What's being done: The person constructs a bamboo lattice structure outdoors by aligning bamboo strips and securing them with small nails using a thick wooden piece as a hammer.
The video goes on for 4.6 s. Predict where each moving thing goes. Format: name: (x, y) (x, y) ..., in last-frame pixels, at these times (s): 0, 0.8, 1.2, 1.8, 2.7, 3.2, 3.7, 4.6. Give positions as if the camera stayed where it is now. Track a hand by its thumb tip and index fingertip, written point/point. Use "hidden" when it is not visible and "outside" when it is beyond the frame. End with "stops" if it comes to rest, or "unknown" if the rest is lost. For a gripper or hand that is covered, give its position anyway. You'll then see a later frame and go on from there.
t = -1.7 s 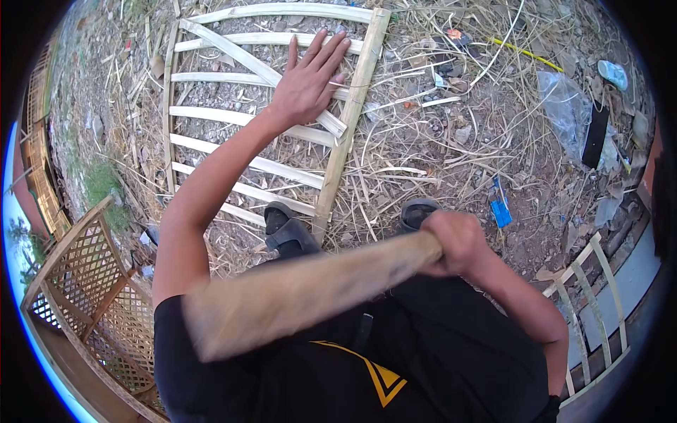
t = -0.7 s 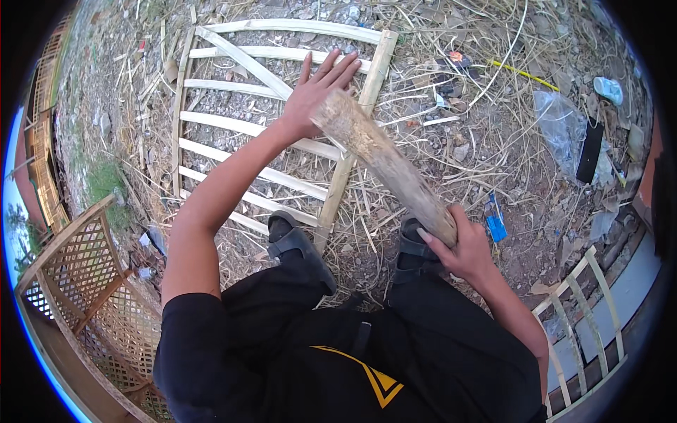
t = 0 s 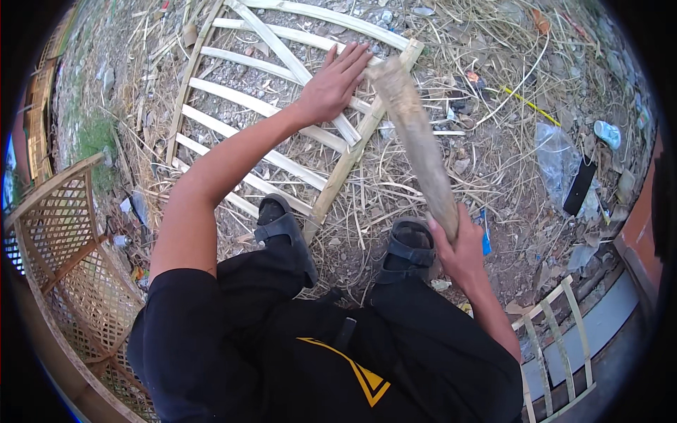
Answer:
thick wooden stick: (420, 150) (396, 168) (415, 156) (451, 138) (439, 122) (445, 141) (424, 135) (411, 141)
bamboo lattice panel with diagonal brace: (273, 111) (273, 111) (273, 111) (273, 111) (258, 106) (195, 87) (181, 79) (241, 90)
left hand: (361, 78)/(371, 53) (363, 79)/(373, 53) (363, 79)/(374, 54) (358, 94)/(354, 67) (335, 163)/(332, 106) (263, 138)/(217, 39) (231, 126)/(187, 40) (305, 132)/(271, 63)
right hand: (429, 225)/(446, 218) (416, 233)/(437, 225) (427, 234)/(445, 229) (443, 213)/(451, 209) (433, 165)/(434, 182) (439, 166)/(426, 163) (422, 185)/(415, 181) (412, 189)/(407, 188)

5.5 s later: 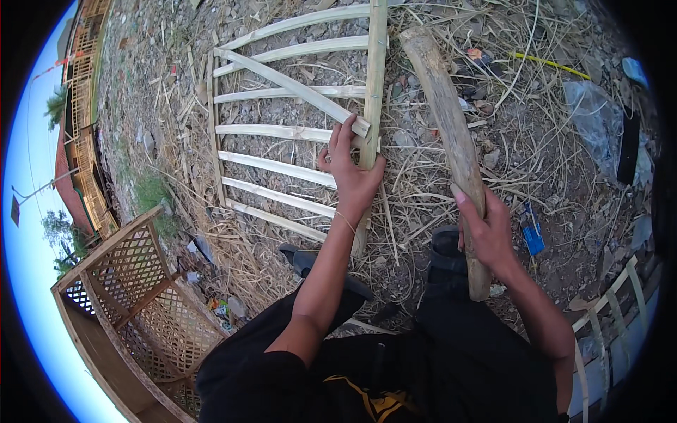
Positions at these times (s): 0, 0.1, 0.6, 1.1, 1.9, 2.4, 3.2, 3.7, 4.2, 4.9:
thick wooden stick: (457, 150) (456, 149) (450, 130) (456, 116) (395, 112) (262, 166) (267, 171) (267, 177) (245, 158) (252, 157)
bamboo lattice panel with diagonal brace: (291, 133) (288, 134) (139, 131) (162, 56) (261, 109) (292, 111) (282, 127) (286, 120) (289, 118) (297, 110)
left hand: (379, 159)/(351, 116) (376, 159)/(347, 112) (42, 185)/(48, 122) (27, 173)/(39, 123) (201, 183)/(201, 172) (253, 175)/(238, 173) (250, 180)/(240, 179) (245, 184)/(246, 175) (248, 182)/(245, 175) (256, 183)/(243, 176)
right hand: (456, 193)/(455, 197) (456, 193)/(454, 197) (452, 172)/(450, 177) (458, 163)/(456, 169) (416, 167)/(430, 166) (292, 177)/(290, 145) (272, 191)/(289, 185) (272, 203)/(285, 204) (254, 200)/(267, 196) (256, 198)/(277, 193)

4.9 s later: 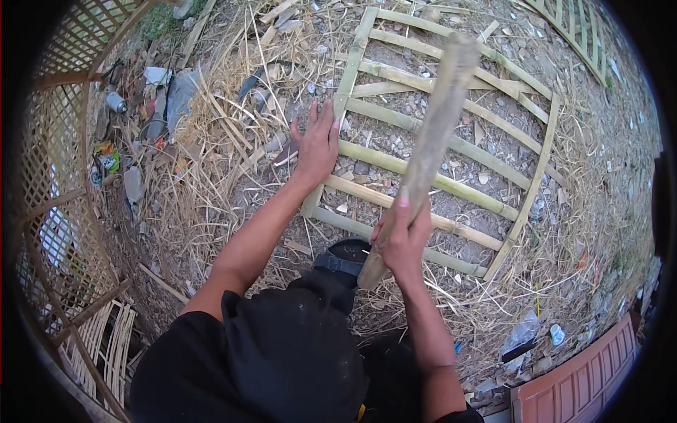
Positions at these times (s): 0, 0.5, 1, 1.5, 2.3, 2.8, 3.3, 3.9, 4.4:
thick wooden stick: (425, 159) (364, 183) (415, 133) (418, 165) (407, 147) (432, 114) (440, 114) (475, 190) (458, 220)
bamboo lattice panel with diagonal brace: (442, 143) (436, 139) (438, 139) (442, 138) (439, 137) (426, 131) (425, 128) (439, 134) (437, 129)
left hand: (334, 125)/(327, 101) (333, 127)/(328, 101) (334, 128)/(329, 102) (335, 128)/(331, 103) (333, 129)/(329, 103) (330, 130)/(326, 105) (331, 129)/(326, 105) (340, 129)/(328, 105) (328, 83)/(327, 83)
right hand: (390, 193)/(389, 196) (361, 204)/(375, 208) (411, 182)/(424, 186) (422, 178)/(441, 180) (426, 176)/(444, 176) (425, 153)/(441, 165) (423, 161)/(437, 154) (468, 217)/(473, 219) (445, 259)/(454, 257)

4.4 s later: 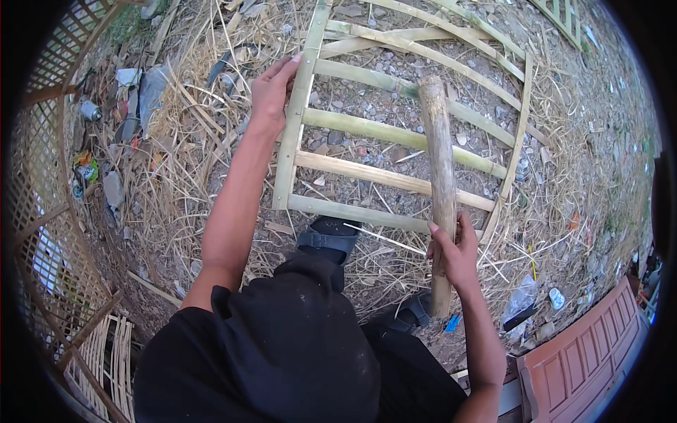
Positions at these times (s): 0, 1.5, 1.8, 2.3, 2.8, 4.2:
thick wooden stick: (442, 185) (444, 183) (421, 171) (377, 151) (396, 124) (390, 155)
bamboo lattice panel with diagonal brace: (413, 95) (414, 100) (420, 105) (413, 102) (416, 106) (414, 113)
left hand: (298, 58)/(298, 60) (318, 56)/(320, 67) (323, 74)/(319, 79) (301, 68)/(306, 71) (299, 76)/(301, 81) (301, 81)/(301, 87)
right hand: (433, 226)/(443, 224) (435, 228)/(446, 227) (414, 215)/(426, 213) (392, 181)/(408, 132) (409, 177)/(415, 123) (404, 182)/(403, 136)

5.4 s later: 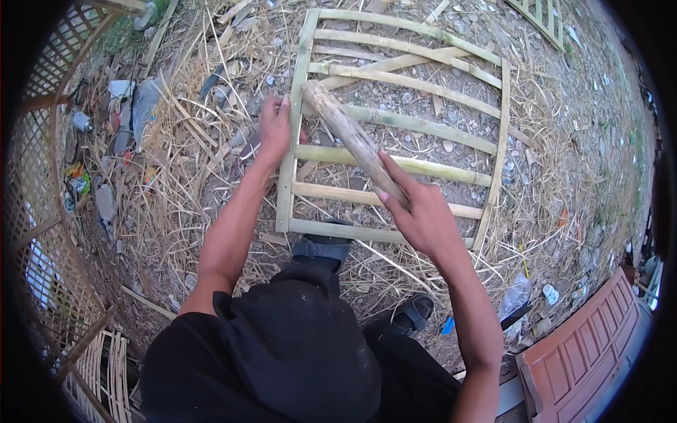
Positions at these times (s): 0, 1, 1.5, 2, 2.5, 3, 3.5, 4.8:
thick wooden stick: (372, 164) (485, 242) (515, 261) (557, 302) (510, 297) (500, 282) (508, 283) (499, 281)
bamboo lattice panel with diagonal brace: (400, 123) (395, 116) (409, 96) (509, 63) (422, 65) (406, 71) (433, 59) (434, 109)
left hand: (290, 97)/(292, 104) (284, 88)/(280, 92) (296, 40)/(290, 55) unknown
right hand: (387, 196)/(387, 152) (471, 277)/(486, 242) (491, 288)/(511, 259) (530, 304)/(552, 284) (491, 312)/(512, 292) (483, 304)/(501, 284) (492, 306)/(509, 286) (476, 299)/(500, 283)

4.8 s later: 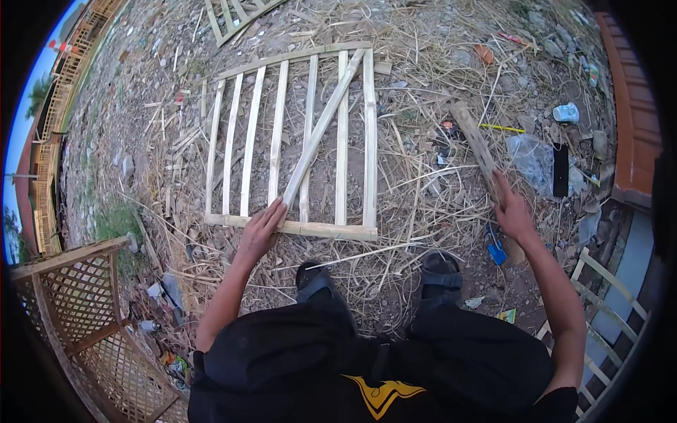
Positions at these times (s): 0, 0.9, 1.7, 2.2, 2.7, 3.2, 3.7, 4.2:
thick wooden stick: (488, 169) (487, 217) stops
bamboo lattice panel with diagonal brace: (288, 143) (290, 140) (292, 138) (290, 144) (289, 158) (290, 160) (294, 168) (292, 159)
left hand: (273, 228)/(282, 203) (299, 257)/(298, 217) (298, 253)/(298, 220) (297, 251)/(298, 220) (278, 229)/(276, 213) (296, 235)/(270, 213) unknown
right hand: (496, 204)/(498, 168) (356, 58)/(382, 57) (362, 57)/(379, 57) (366, 60)/(379, 63) (381, 58)/(387, 61) stops

